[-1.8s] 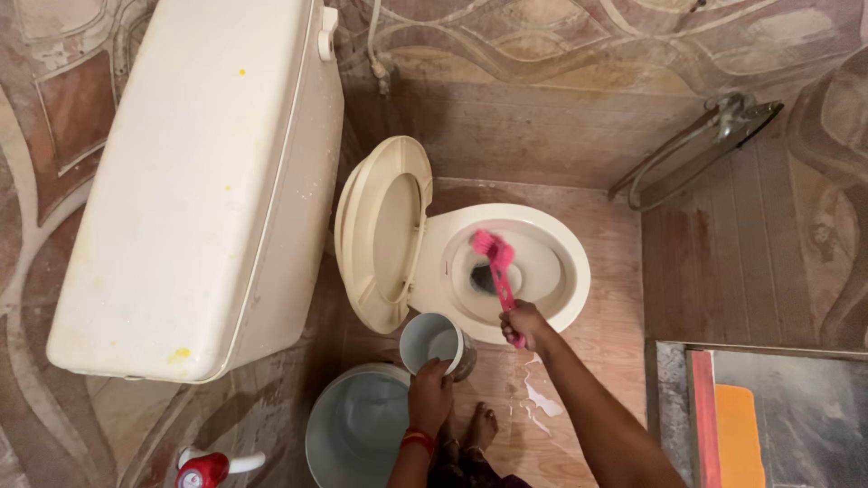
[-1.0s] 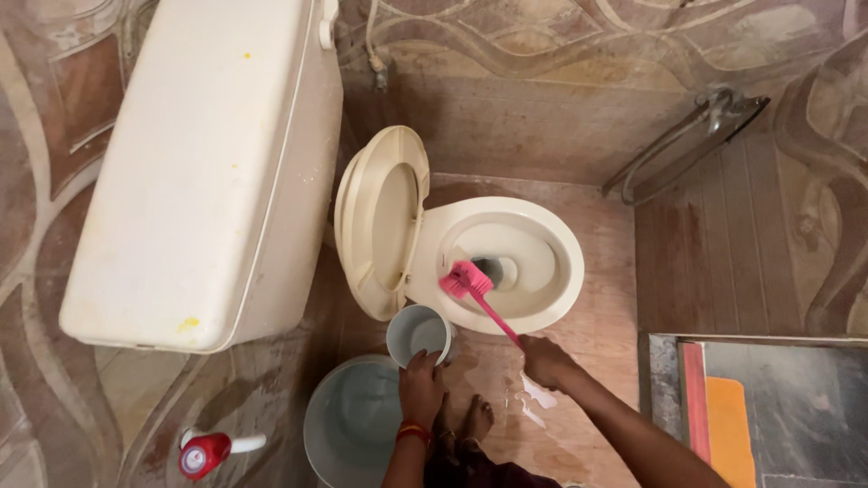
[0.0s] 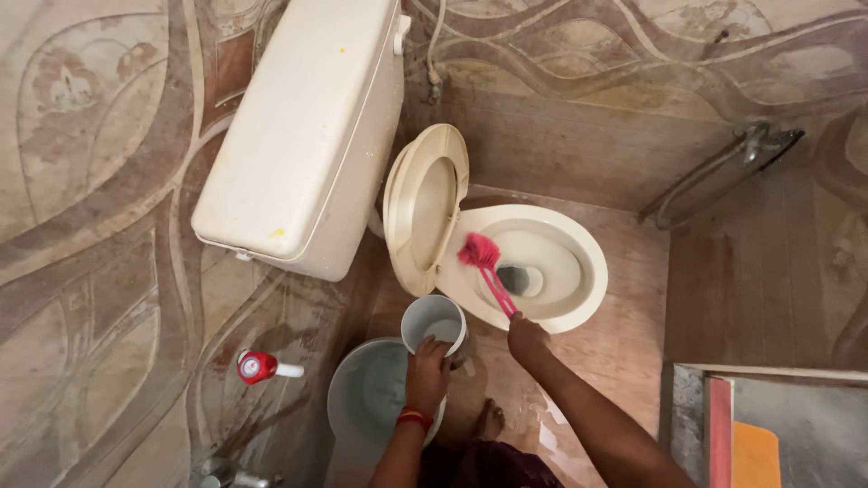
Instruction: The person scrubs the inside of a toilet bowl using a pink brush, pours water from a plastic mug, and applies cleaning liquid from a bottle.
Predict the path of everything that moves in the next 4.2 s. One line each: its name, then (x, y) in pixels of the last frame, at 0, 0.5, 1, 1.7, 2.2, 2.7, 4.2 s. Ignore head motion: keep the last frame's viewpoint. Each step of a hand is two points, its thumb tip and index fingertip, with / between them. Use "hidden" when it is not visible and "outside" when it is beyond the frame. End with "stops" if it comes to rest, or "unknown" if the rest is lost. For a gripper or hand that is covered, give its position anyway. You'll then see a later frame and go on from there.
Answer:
pink toilet brush: (491, 279) (489, 299) (491, 312) (494, 314) (504, 313) (504, 314) (567, 361)
plastic mug with dark exterior: (435, 327) (442, 326) (435, 329) (442, 324) (451, 319) (454, 321) (445, 321)
left hand: (447, 359)/(450, 346) (450, 357)/(455, 344) (442, 359)/(447, 347) (450, 354)/(455, 341) (461, 353)/(468, 341) (466, 355)/(468, 347) (451, 344)/(451, 340)
right hand: (516, 328)/(519, 321) (519, 353)/(519, 344) (509, 359)/(513, 353) (519, 380)/(523, 359) (542, 388)/(540, 356) (539, 387)/(537, 354) (632, 426)/(613, 397)

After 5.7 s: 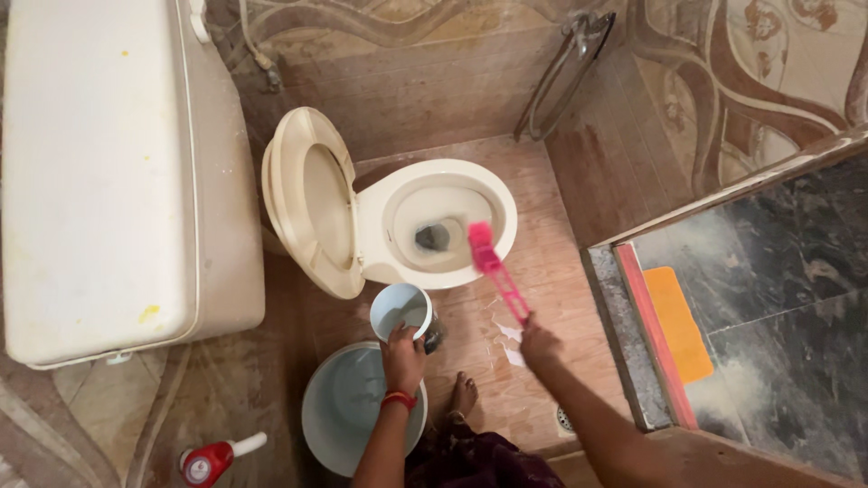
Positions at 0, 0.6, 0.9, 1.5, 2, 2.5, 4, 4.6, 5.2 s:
pink toilet brush: (499, 275) (482, 293) (516, 289) (498, 301) (498, 286) (498, 260) (509, 254) (510, 232) (495, 212)
plastic mug with dark exterior: (404, 316) (404, 314) (402, 314) (401, 315) (403, 318) (402, 321) (412, 314) (414, 310) (422, 301)
left hand: (420, 339)/(419, 331) (419, 337)/(418, 329) (417, 338)/(417, 327) (418, 337)/(418, 329) (417, 341)/(418, 332) (415, 342)/(414, 337) (425, 335)/(423, 328) (427, 334)/(426, 328) (435, 324)/(435, 319)
right hand: (520, 330)/(534, 306) (519, 339)/(524, 329) (544, 335)/(551, 343) (537, 354)/(538, 337) (510, 336)/(508, 333) (504, 309)/(505, 298) (507, 306)/(513, 301) (510, 269)/(504, 268) (493, 247)/(488, 241)

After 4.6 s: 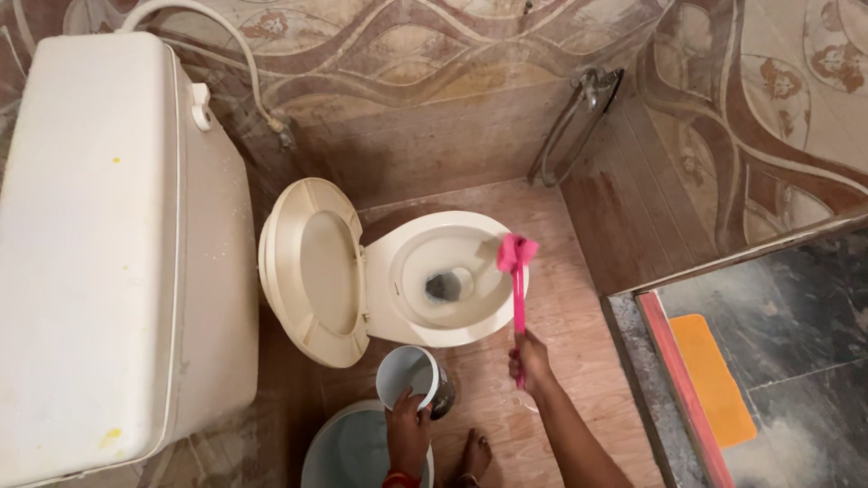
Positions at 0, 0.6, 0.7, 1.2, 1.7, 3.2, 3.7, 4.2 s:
pink toilet brush: (518, 293) (502, 270) (484, 266) (490, 290) (491, 289) (442, 285) (444, 283) (459, 276)
plastic mug with dark exterior: (414, 380) (421, 371) (422, 368) (403, 364) (387, 385) (395, 394) stops
left hand: (426, 408)/(425, 400) (435, 398)/(435, 392) (435, 393)/(435, 387) (418, 391)/(416, 384) (402, 412)/(403, 404) (411, 418)/(410, 413) stops
right hand: (517, 334)/(512, 331) (499, 309)/(495, 300) (489, 306)/(489, 297) (486, 337)/(489, 323) (477, 308)/(482, 308) (463, 327)/(461, 311) (459, 323)/(455, 315) (474, 311)/(475, 307)

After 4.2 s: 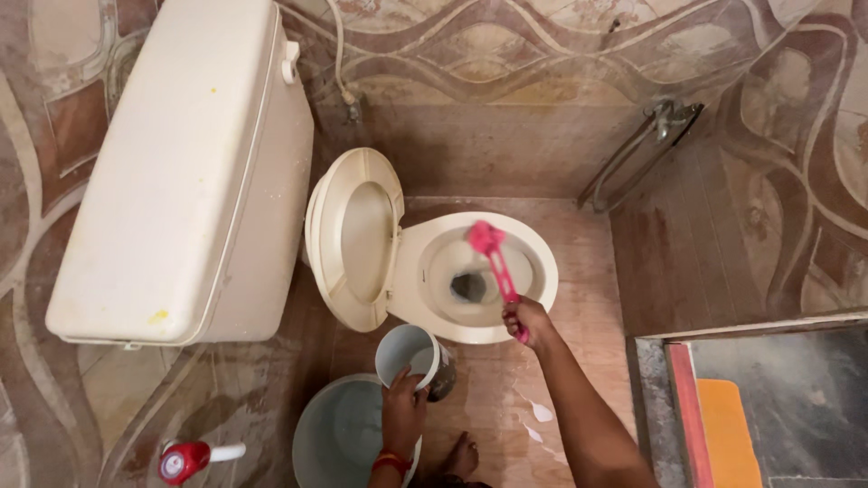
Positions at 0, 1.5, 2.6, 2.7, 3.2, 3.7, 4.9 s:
pink toilet brush: (499, 270) (526, 289) (523, 285) (505, 279) (506, 279) (479, 294) (475, 303)
right hand: (506, 306)/(508, 303) (518, 329)/(519, 320) (520, 326)/(525, 311) (508, 322)/(514, 305) (503, 314)/(504, 302) (500, 328)/(508, 320) (516, 344)/(505, 317)

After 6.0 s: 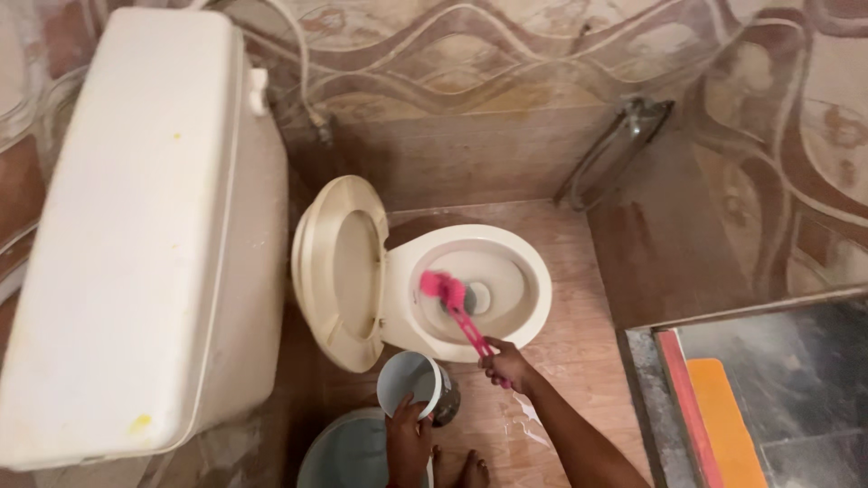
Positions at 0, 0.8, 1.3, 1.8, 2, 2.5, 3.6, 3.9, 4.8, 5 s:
pink toilet brush: (461, 317) (477, 346) (517, 324) (463, 354) (483, 345) (462, 294) (469, 304) (509, 307) (489, 309) (470, 298)
plastic mug with dark exterior: (415, 388) (429, 389) (426, 393) (423, 386) (421, 378) (417, 365) (418, 374) stops
left hand: (427, 415)/(426, 407) (438, 416)/(434, 404) (436, 423)/(435, 413) (433, 416)/(431, 404) (430, 405)/(427, 395) (427, 388)/(423, 380) (428, 398)/(425, 388) (428, 400)/(425, 394) (438, 403)/(440, 394) (435, 404)/(434, 395)
right hand: (484, 365)/(484, 340) (507, 367)/(504, 361) (533, 362)/(530, 355) (489, 392)/(478, 369) (516, 377)/(509, 364) (499, 329)/(496, 322) (498, 356)/(498, 333) (495, 351)/(498, 347) (486, 334)/(486, 332) (474, 338)/(476, 324)

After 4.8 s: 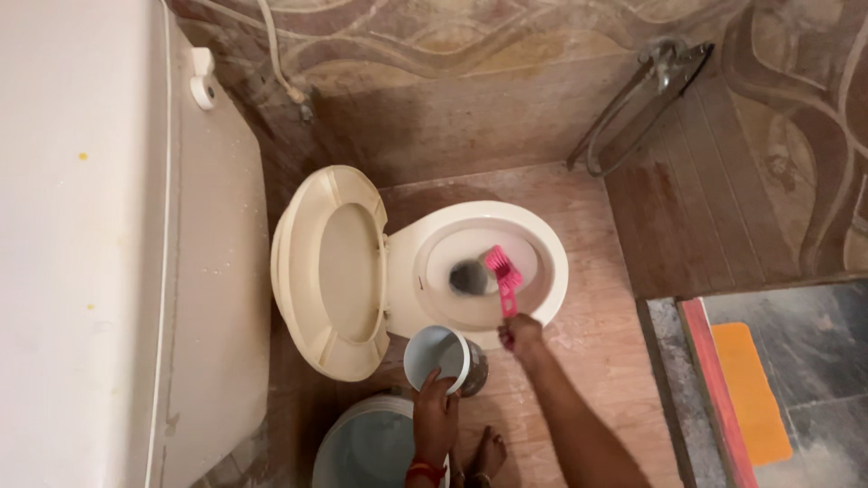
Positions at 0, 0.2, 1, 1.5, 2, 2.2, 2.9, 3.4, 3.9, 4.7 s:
pink toilet brush: (507, 289) (487, 277) (492, 273) (477, 279) (530, 277) (516, 301) (503, 297) (480, 293) (480, 285) (508, 287)
left hand: (453, 392)/(455, 383) (449, 393)/(449, 384) (445, 398)/(444, 390) (446, 399)/(444, 390) (445, 400)/(447, 392) (446, 400)/(448, 391) (448, 397)/(449, 388) (447, 385)/(446, 374) (443, 386)/(442, 379) (442, 381)/(441, 371)
right hand: (503, 316)/(503, 313) (491, 320)/(493, 305) (503, 324)/(509, 303) (495, 333)/(498, 309) (563, 322)/(567, 318) (536, 338)/(539, 335) (518, 336)/(522, 335) (500, 340)/(503, 346) (492, 325)/(494, 325) (529, 331)/(533, 323)

